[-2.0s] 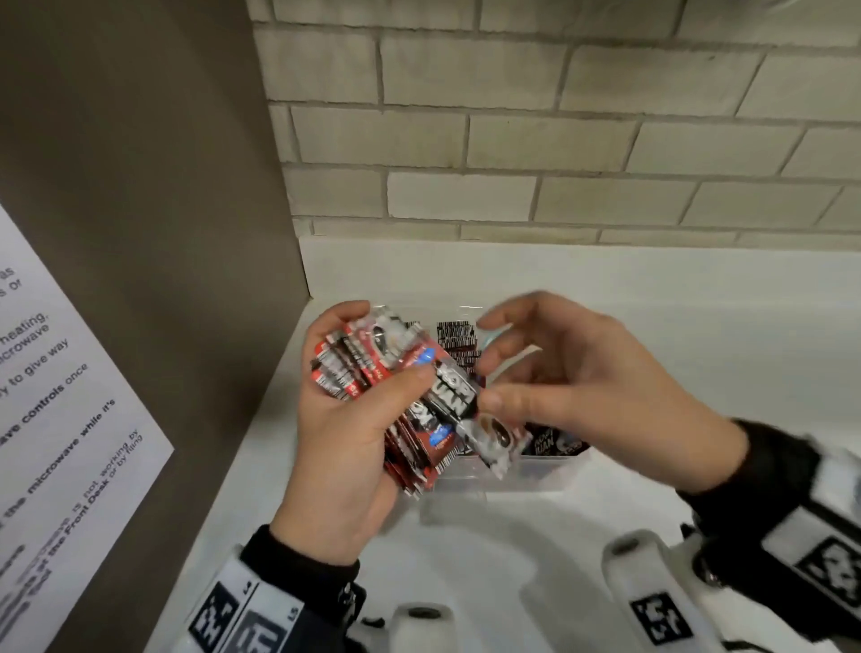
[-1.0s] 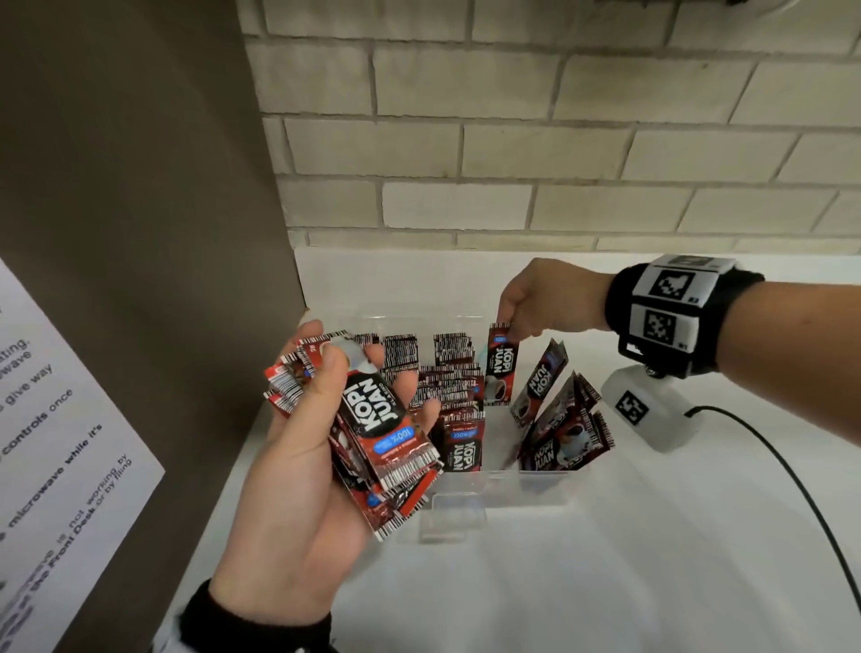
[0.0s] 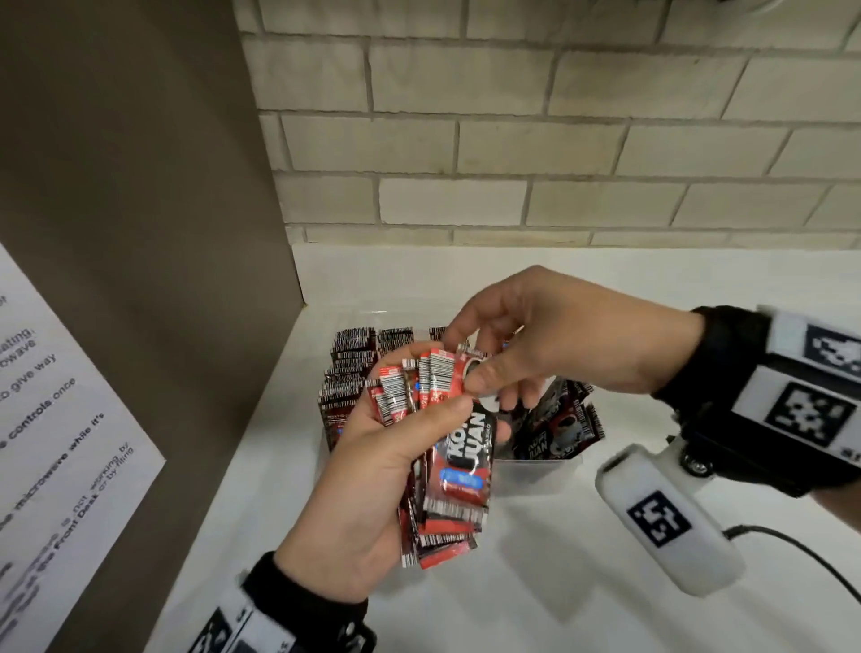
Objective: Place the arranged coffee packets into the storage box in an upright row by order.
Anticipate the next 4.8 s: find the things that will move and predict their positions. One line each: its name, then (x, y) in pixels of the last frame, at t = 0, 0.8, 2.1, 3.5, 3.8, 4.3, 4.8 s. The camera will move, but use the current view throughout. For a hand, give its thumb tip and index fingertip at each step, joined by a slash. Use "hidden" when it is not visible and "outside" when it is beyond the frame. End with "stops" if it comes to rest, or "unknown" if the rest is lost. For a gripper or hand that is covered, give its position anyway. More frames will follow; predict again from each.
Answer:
bunch of red coffee packets: (420, 451) (431, 458) (380, 451) (374, 428) (412, 445) (441, 468) (354, 426)
Kopi Juan coffee packet: (465, 438) (493, 472) (495, 371) (495, 371) (495, 371) hidden hidden
Kopi Juan coffee packet: hidden hidden (402, 440) (451, 420) (455, 394) (506, 448) (506, 376)
Kopi Juan coffee packet: hidden hidden hidden (384, 421) (427, 451) (453, 466) (361, 412)
left hand: (479, 421)/(468, 348) (499, 459)/(461, 368) (409, 394)/(403, 352) (419, 380)/(394, 337) (471, 413)/(415, 348) (521, 472)/(472, 383) (366, 361)/(382, 342)
right hand: (467, 391)/(444, 357) (478, 403)/(473, 380) (505, 332)/(501, 322) (473, 522)/(483, 449) (459, 484)/(475, 447) (508, 388)/(502, 373) (517, 339)/(516, 332)

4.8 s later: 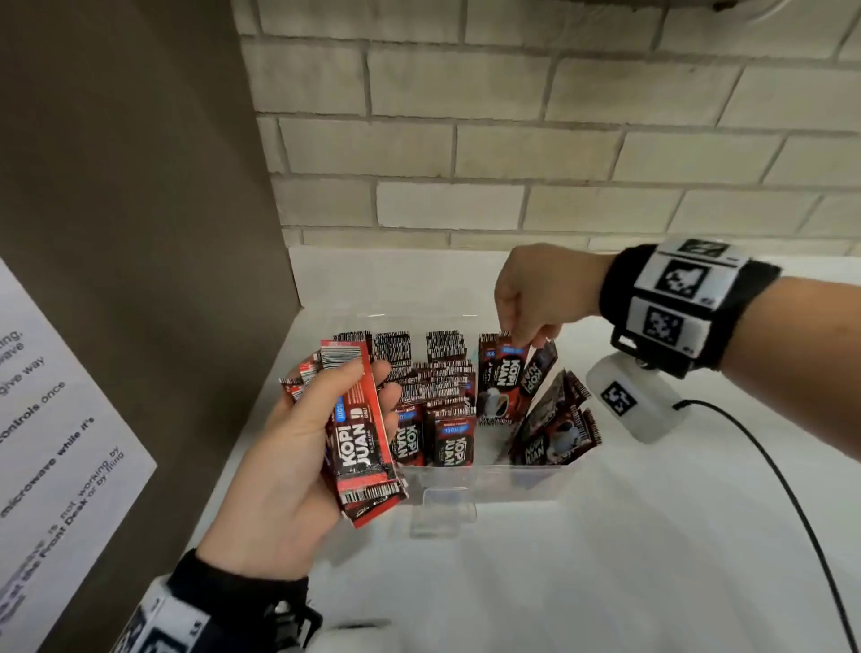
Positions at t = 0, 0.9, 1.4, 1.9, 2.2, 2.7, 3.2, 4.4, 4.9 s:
bunch of red coffee packets: (350, 431) (395, 454) (364, 413) (411, 436) (359, 424) (366, 405) (395, 413) (351, 392) (394, 428)
Kopi Juan coffee packet: (503, 381) (498, 372) (494, 364) hidden hidden hidden hidden hidden hidden
Kopi Juan coffee packet: (357, 417) (436, 431) (436, 395) (491, 460) (490, 359) (499, 391) (493, 388) hidden hidden
Kopi Juan coffee packet: hidden (400, 454) (369, 404) (423, 429) (368, 420) (374, 398) (404, 405) (500, 387) (495, 386)
Kopi Juan coffee packet: hidden hidden hidden hidden hidden hidden hidden (356, 355) (447, 391)
Kopi Juan coffee packet: hidden hidden hidden hidden hidden hidden hidden (360, 405) (396, 434)
left hand: (361, 365)/(378, 346) (445, 401)/(426, 353) (387, 346)/(391, 322) (455, 390)/(420, 339) (379, 357)/(353, 336) (384, 334)/(363, 318) (422, 365)/(391, 316) (307, 318)/(349, 314) (443, 384)/(456, 352)
right hand: (514, 344)/(513, 336) (445, 391)/(430, 369) (483, 438)/(466, 435) (453, 413)/(397, 300) (494, 322)/(477, 306) (506, 368)/(498, 357) (464, 315)/(474, 294) (504, 369)/(509, 352) (409, 356)/(395, 306)

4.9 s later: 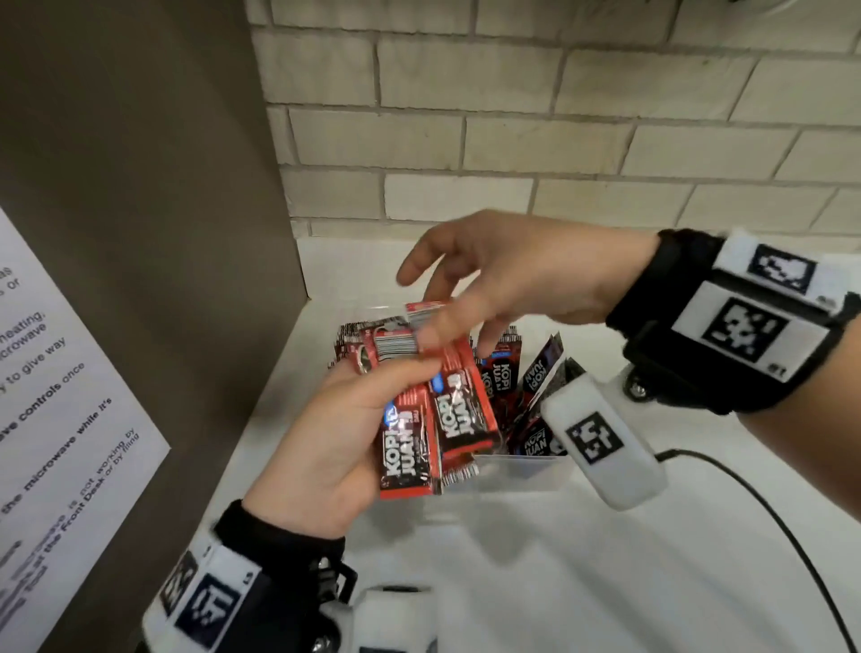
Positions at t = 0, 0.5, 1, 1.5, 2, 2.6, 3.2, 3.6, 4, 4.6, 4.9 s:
bunch of red coffee packets: (401, 415) (402, 418) (381, 413) (335, 393) (343, 395) (343, 394) (347, 395) (410, 425) (406, 398) (413, 412) (436, 444)
Kopi Juan coffee packet: (453, 380) (445, 342) (434, 335) (380, 313) (389, 312) (389, 315) (390, 319) (473, 354) (479, 389) (548, 324) (514, 345)
Kopi Juan coffee packet: (404, 420) (407, 427) (386, 419) (341, 400) (349, 400) (349, 400) (352, 401) (415, 435) (413, 405) (417, 423) (438, 452)
left hand: (450, 372)/(463, 341) (444, 366)/(449, 345) (423, 378)/(422, 360) (382, 355)/(366, 337) (386, 355)/(374, 337) (385, 355)/(370, 335) (384, 355)/(371, 337) (467, 405)/(459, 375) (462, 361)/(439, 344) (469, 386)/(446, 344) (485, 428)/(477, 376)
right hand: (417, 344)/(403, 295) (461, 307)/(455, 291) (488, 323)/(459, 295) (476, 354)/(476, 336) (486, 360)/(489, 346) (506, 347)/(510, 335) (532, 330)/(526, 311) (524, 303)/(514, 278) (478, 454)/(503, 425) (554, 336)/(554, 282) (532, 360)/(513, 308)

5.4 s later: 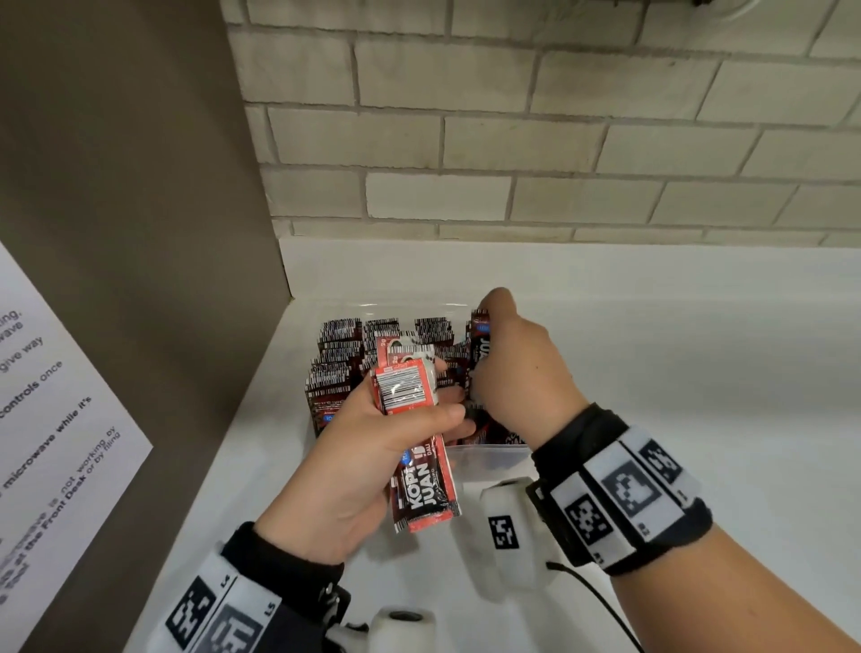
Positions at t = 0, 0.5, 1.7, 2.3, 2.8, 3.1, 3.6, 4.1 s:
bunch of red coffee packets: (414, 436) (408, 434) (405, 433) (366, 405) (358, 396) (358, 400) (361, 410) (360, 412)
Kopi Juan coffee packet: (480, 350) (478, 372) hidden hidden hidden hidden hidden hidden
Kopi Juan coffee packet: (417, 443) (410, 437) (446, 443) (475, 366) (506, 355) (490, 344) (481, 384) (480, 387)
left hand: (463, 416)/(452, 364) (454, 407)/(445, 366) (452, 380)/(467, 374) (427, 385)/(426, 361) (393, 331)/(397, 338) (374, 339)/(387, 366) (376, 355)/(381, 370) (373, 356)/(383, 369)
right hand: (492, 355)/(479, 318) (493, 368)/(479, 351) (449, 383)/(439, 359) (538, 348)/(532, 351) (482, 333)/(456, 273) (494, 314)/(478, 298) (495, 358)/(469, 347) (506, 351)/(491, 323)

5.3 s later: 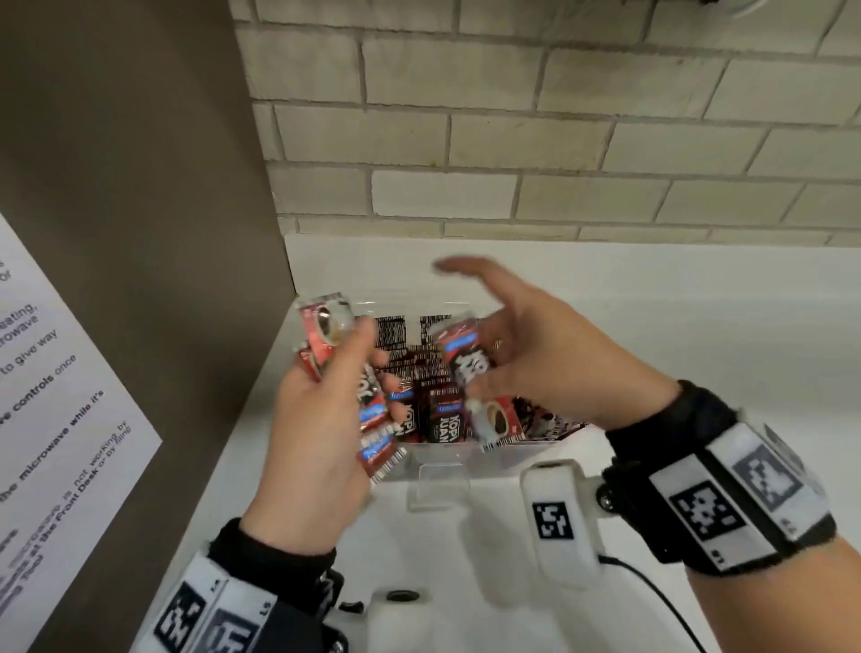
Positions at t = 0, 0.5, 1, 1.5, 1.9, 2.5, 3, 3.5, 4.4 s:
bunch of red coffee packets: (354, 386) (311, 387) (359, 393) (404, 443) (390, 405) (365, 410) (412, 387) hidden hidden
Kopi Juan coffee packet: (352, 370) (306, 368) (373, 366) (457, 372) (471, 397) (488, 388) (484, 387) hidden hidden
Kopi Juan coffee packet: hidden hidden (341, 417) (406, 447) (391, 407) (360, 412) (408, 386) (459, 376) (489, 402)
left hand: (384, 324)/(382, 336) (311, 326)/(327, 327) (394, 350)/(397, 344) (469, 414)/(461, 398) (452, 359)/(440, 353) (376, 383)/(381, 358) (418, 363)/(429, 332) (434, 379)/(422, 340) (451, 415)/(457, 414)
right hand: (471, 394)/(427, 283) (498, 367)/(478, 353) (482, 329)/(484, 301) (466, 328)/(468, 307) (464, 421)/(436, 356) (487, 351)/(474, 342) (502, 346)/(483, 331) (498, 380)/(488, 361) (493, 378)/(487, 359)

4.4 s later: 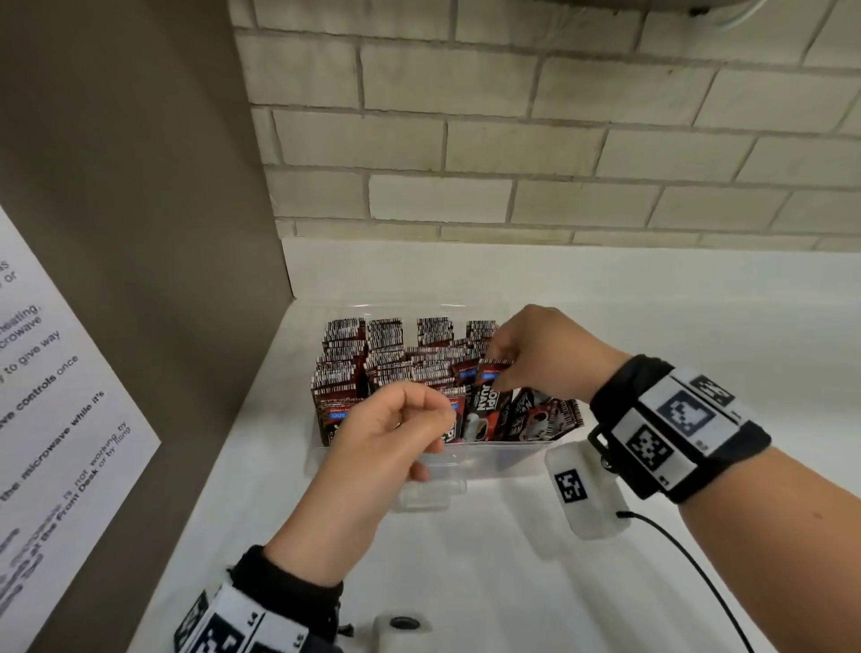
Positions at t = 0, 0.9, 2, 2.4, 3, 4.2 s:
dark red coffee packet: hidden (534, 343) (457, 429) (455, 434) (384, 378) (411, 363)
small bunch of dark coffee packets: (543, 417) (543, 417) (526, 433) (538, 430) (542, 387) (459, 411)
left hand: (448, 415)/(454, 414) (510, 440)/(515, 426) (463, 462)/(483, 458) (460, 467)/(482, 467) (430, 410)/(432, 378) (509, 393)/(500, 357)
right hand: (489, 379)/(483, 361) (556, 307)/(542, 314) (556, 461)/(521, 443) (568, 424)/(512, 440) (544, 360)/(507, 398) (481, 404)/(446, 387)

